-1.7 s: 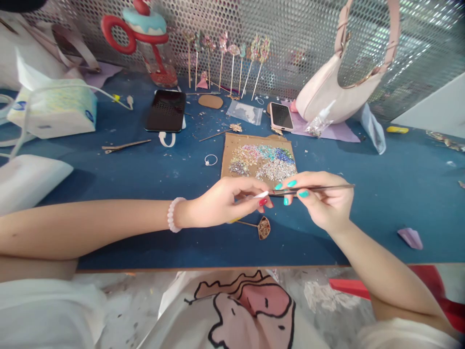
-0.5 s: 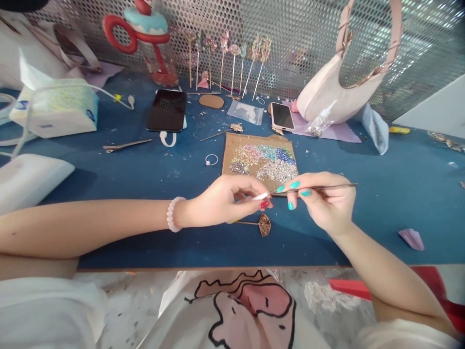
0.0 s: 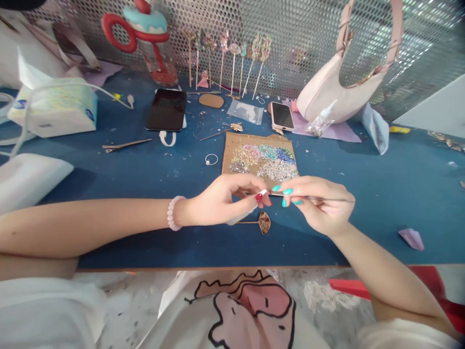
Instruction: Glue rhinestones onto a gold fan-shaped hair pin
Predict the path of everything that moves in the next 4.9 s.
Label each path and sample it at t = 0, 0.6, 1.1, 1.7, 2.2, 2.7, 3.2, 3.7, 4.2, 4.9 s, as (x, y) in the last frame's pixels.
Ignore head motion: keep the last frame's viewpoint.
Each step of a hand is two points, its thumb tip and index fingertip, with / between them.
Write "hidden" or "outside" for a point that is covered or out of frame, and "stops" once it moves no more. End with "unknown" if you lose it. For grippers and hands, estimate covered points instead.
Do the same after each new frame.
gold fan-shaped hair pin: (259, 223) (257, 218) (250, 217) stops
right hand: (290, 200)/(288, 194) (292, 202)/(290, 198) (290, 206)/(286, 199) (293, 201)/(291, 196) (293, 203)/(289, 201) (295, 201)/(291, 198) (298, 198)/(294, 191) (296, 200)/(290, 197) (292, 201)/(288, 196) (298, 196)/(293, 192)

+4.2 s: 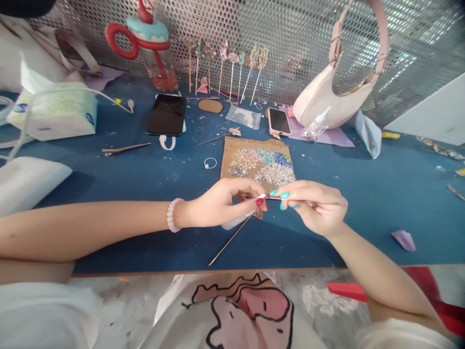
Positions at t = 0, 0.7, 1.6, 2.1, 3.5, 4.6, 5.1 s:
metal tweezers: (305, 202) (307, 199) (289, 218) (289, 227) (291, 221) (297, 215) (301, 207)
white glue bottle: (237, 218) (236, 219) (235, 197) (235, 197) hidden hidden (240, 203)
left hand: (262, 202)/(266, 204) (262, 206)/(267, 209) (262, 199)/(258, 206) (261, 202)/(259, 206) (256, 191)/(255, 208) (254, 194)/(249, 211) (260, 204)/(261, 214)
right hand: (289, 203)/(285, 199) (294, 198)/(289, 195) (275, 216)/(272, 214) (272, 220)/(272, 220) (279, 217)/(279, 217) (274, 212)/(278, 207) (277, 209)/(283, 198)

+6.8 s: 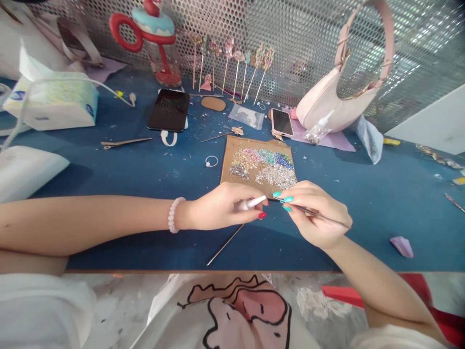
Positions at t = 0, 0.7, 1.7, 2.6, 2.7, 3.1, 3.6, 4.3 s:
metal tweezers: (309, 211) (310, 212) (308, 213) (316, 226) (316, 225) (317, 224) (312, 218) (311, 222)
white glue bottle: (243, 206) (242, 207) (245, 214) (248, 217) (248, 217) (254, 218) (256, 212) (257, 218)
left hand: (263, 215)/(264, 212) (260, 213)/(261, 213) (260, 221)/(260, 228) (260, 224)/(260, 232) (261, 224)/(259, 233) (263, 224)/(259, 232) (261, 217)/(261, 228) (258, 222)/(264, 231)
right hand: (283, 207)/(286, 202) (284, 210)/(286, 205) (284, 218)/(285, 211) (290, 222)/(285, 225) (290, 222)/(286, 225) (291, 223)/(287, 224) (287, 223)/(285, 217) (290, 227)/(285, 222)

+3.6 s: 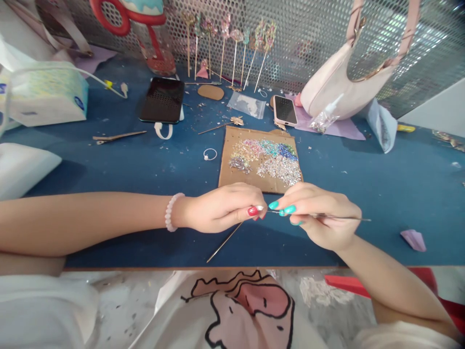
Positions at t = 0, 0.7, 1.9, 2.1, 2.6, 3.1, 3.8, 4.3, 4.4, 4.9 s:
metal tweezers: (320, 215) (319, 220) (325, 227) (325, 226) (324, 223) (320, 222) (308, 239) (318, 200) (316, 197) (323, 190)
white glue bottle: (256, 208) (258, 214) (260, 219) (260, 218) (261, 222) (260, 215) (240, 208) (237, 189) (239, 186) (241, 192)
left hand: (262, 213)/(262, 225) (259, 219)/(266, 228) (265, 223)/(263, 236) (264, 223)/(267, 235) (262, 226)/(269, 237) (261, 219)/(262, 231) (262, 214)/(255, 225) (259, 192)/(266, 196) (260, 190)/(263, 192) (256, 196)/(257, 198)
right hand: (291, 220)/(289, 214) (294, 224)/(289, 220) (297, 231)/(291, 232) (299, 228)/(291, 231) (296, 227)/(292, 225) (293, 229)/(287, 221) (275, 236)/(277, 231) (294, 204)/(296, 198) (293, 200)/(294, 194) (294, 192)/(292, 190)

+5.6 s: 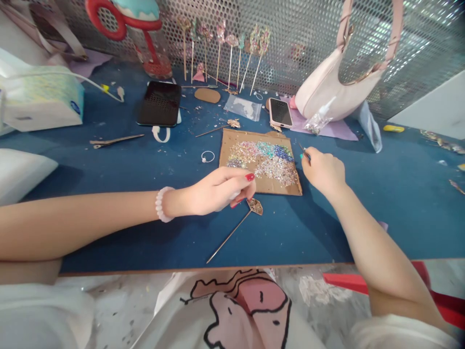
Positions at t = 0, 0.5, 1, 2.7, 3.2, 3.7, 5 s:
metal tweezers: (307, 156) (304, 160) (300, 164) stops
white glue bottle: (235, 195) (240, 191) (273, 198) (238, 199) (237, 195) (238, 197) (293, 186)
left hand: (255, 175)/(247, 200) (242, 162)/(233, 183) (245, 178)/(271, 195) (243, 179)/(264, 201) (243, 178)/(264, 200) (244, 180)/(264, 199) (244, 224)/(248, 223)
right hand: (305, 159)/(306, 157) (277, 177)/(271, 166) (270, 211)/(267, 188) (266, 107)/(275, 110) unknown

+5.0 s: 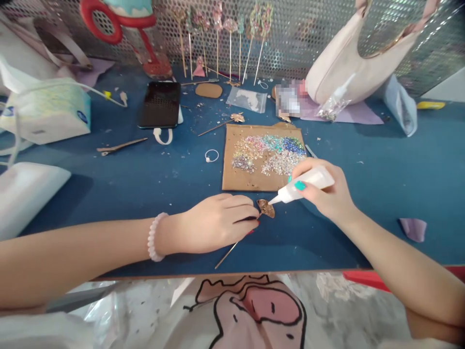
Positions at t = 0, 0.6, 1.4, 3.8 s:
white glue bottle: (305, 184) (299, 196) (302, 190) (299, 196)
left hand: (252, 228)/(256, 225) (250, 239)/(260, 233) (249, 237)/(261, 233) (249, 226)/(255, 232)
right hand: (289, 183)/(292, 185) (282, 198)/(285, 199) (290, 192)/(281, 197) (283, 210)/(279, 200)

